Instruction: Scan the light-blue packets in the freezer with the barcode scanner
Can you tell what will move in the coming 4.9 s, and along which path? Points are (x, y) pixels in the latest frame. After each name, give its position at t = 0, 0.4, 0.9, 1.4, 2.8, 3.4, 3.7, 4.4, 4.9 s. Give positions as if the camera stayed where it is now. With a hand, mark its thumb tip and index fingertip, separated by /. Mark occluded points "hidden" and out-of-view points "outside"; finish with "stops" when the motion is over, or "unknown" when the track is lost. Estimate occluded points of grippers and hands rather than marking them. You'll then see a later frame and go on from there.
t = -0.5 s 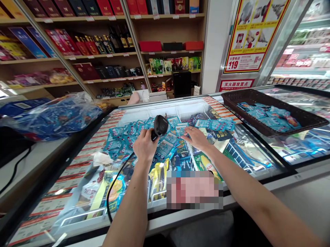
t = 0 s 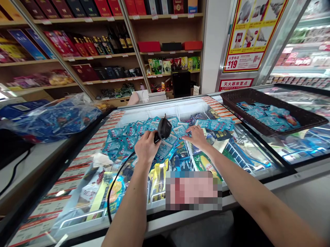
black barcode scanner: (163, 130) (165, 130) (171, 135) stops
light-blue packet: (180, 131) (181, 131) (186, 122) (186, 124) (197, 121) (202, 122) (206, 121) stops
left hand: (160, 138)/(157, 132) (161, 139)/(158, 133) (167, 142)/(165, 135) (168, 142)/(166, 136) (167, 142)/(165, 136) stops
right hand: (182, 137)/(187, 132) (182, 138)/(186, 131) (194, 125)/(195, 122) (194, 126)/(194, 122) (203, 124)/(202, 118) (202, 126)/(201, 127) (196, 128)/(195, 122) (187, 133)/(194, 127) (186, 134)/(194, 128)

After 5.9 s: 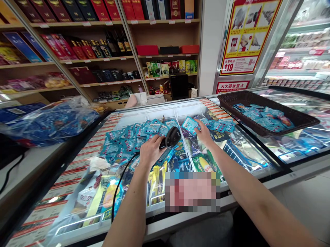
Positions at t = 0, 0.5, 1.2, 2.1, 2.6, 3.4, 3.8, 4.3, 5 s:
light-blue packet: (190, 126) (189, 127) (189, 127) (198, 126) (201, 122) (201, 122) (201, 122) hidden hidden
light-blue packet: hidden hidden hidden hidden (172, 125) (175, 127) (178, 126) (190, 127) (191, 129)
right hand: (196, 129)/(195, 120) (195, 129)/(196, 123) (195, 129)/(195, 123) (193, 129)/(193, 129) (187, 133)/(184, 124) (180, 131)/(181, 130) (183, 133)/(184, 131) (199, 128)/(196, 122) (196, 133)/(196, 123)

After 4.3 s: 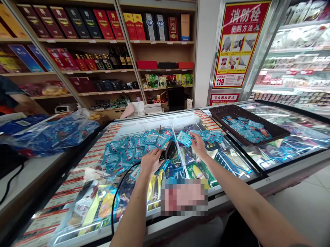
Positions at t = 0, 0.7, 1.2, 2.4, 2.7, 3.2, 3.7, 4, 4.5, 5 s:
black barcode scanner: (170, 151) (170, 153) (170, 152) (171, 152) (168, 149) (155, 141) (153, 143) (153, 143) (154, 144) (158, 146)
light-blue packet: (185, 139) (185, 141) (184, 140) (182, 140) (187, 137) (191, 135) stops
light-blue packet: hidden hidden hidden hidden hidden (167, 152) (167, 152) (168, 153) (174, 153) (181, 141)
left hand: (164, 157)/(164, 152) (164, 158)/(165, 153) (165, 159)/(165, 152) (166, 158)/(166, 152) (164, 156)/(163, 149) (152, 149)/(149, 145) (150, 152)/(147, 147) (150, 152)/(146, 147) (151, 153)/(148, 147) (154, 154)/(152, 149)
right hand: (192, 140)/(189, 135) (190, 144)/(190, 136) (189, 143)/(189, 136) (188, 143)/(187, 137) (192, 140)/(193, 134) (184, 143)/(184, 144) (175, 150)/(175, 148) (166, 163)/(168, 147) (175, 152)/(177, 147) (181, 149)/(183, 139)

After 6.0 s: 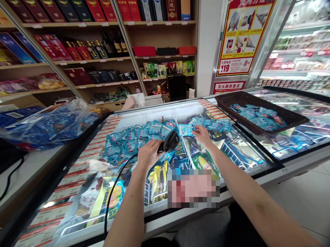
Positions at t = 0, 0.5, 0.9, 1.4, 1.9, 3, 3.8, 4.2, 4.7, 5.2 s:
black barcode scanner: (170, 142) (172, 143) (172, 143) (165, 139) (163, 137) (164, 139) (171, 143) stops
light-blue packet: (186, 130) (186, 130) (186, 130) (196, 126) (200, 125) (201, 128) hidden hidden hidden hidden
light-blue packet: hidden hidden hidden (173, 142) (173, 142) (181, 135) (185, 131) stops
left hand: (164, 149)/(164, 143) (166, 150)/(166, 143) (165, 150)/(166, 143) (160, 147)/(159, 140) (159, 146)/(157, 139) (160, 146)/(158, 140) (165, 151)/(165, 143) stops
right hand: (192, 132)/(193, 130) (192, 132)/(193, 130) (192, 132)/(193, 129) (203, 128)/(204, 123) (193, 132)/(192, 131) (186, 141)/(187, 132) (192, 134)/(191, 126) stops

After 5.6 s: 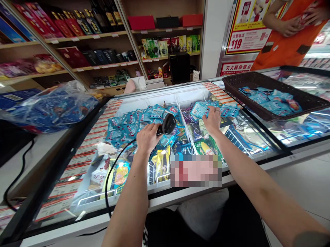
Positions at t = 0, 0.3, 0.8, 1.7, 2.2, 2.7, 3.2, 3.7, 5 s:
black barcode scanner: (168, 125) (165, 124) (165, 123) (151, 118) (151, 118) (159, 121) (165, 124) (169, 127) (174, 128)
light-blue packet: hidden hidden hidden hidden (173, 127) (181, 121) (183, 118) (187, 115) (187, 115)
left hand: (162, 132)/(161, 126) (161, 131)/(159, 126) (160, 131)/(158, 125) (149, 127)/(145, 121) (149, 127)/(145, 121) (155, 129)/(153, 123) (159, 131)/(158, 125) (162, 134)/(162, 128) (168, 136)/(168, 129)
right hand: (206, 113)/(208, 106) (193, 121)/(192, 119) (199, 116)/(198, 117) (189, 121)/(184, 118) (172, 125)/(171, 122) (183, 125)/(184, 116) (185, 124)/(189, 114) (194, 118)/(194, 108) (193, 118)/(194, 110)

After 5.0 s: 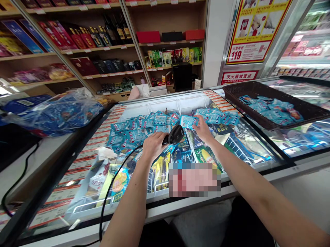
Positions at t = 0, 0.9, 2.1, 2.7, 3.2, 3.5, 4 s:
black barcode scanner: (175, 135) (163, 130) (146, 125) (146, 126) (150, 126) (151, 125) (158, 127)
light-blue packet: (188, 122) (197, 120) stops
light-blue packet: hidden hidden (172, 132) (173, 131) (177, 130) (178, 131) (181, 130)
left hand: (168, 142)/(169, 135) (158, 138)/(156, 132) (145, 133)/(141, 129) (146, 134)/(142, 130) (149, 134)/(144, 130) (149, 135)/(145, 130) (154, 136)/(151, 130)
right hand: (194, 125)/(194, 117) (203, 123)/(204, 118) (177, 139)/(172, 129) (178, 138)/(174, 132) (180, 137)/(178, 129) (188, 131)/(181, 132) (179, 136)/(189, 128)

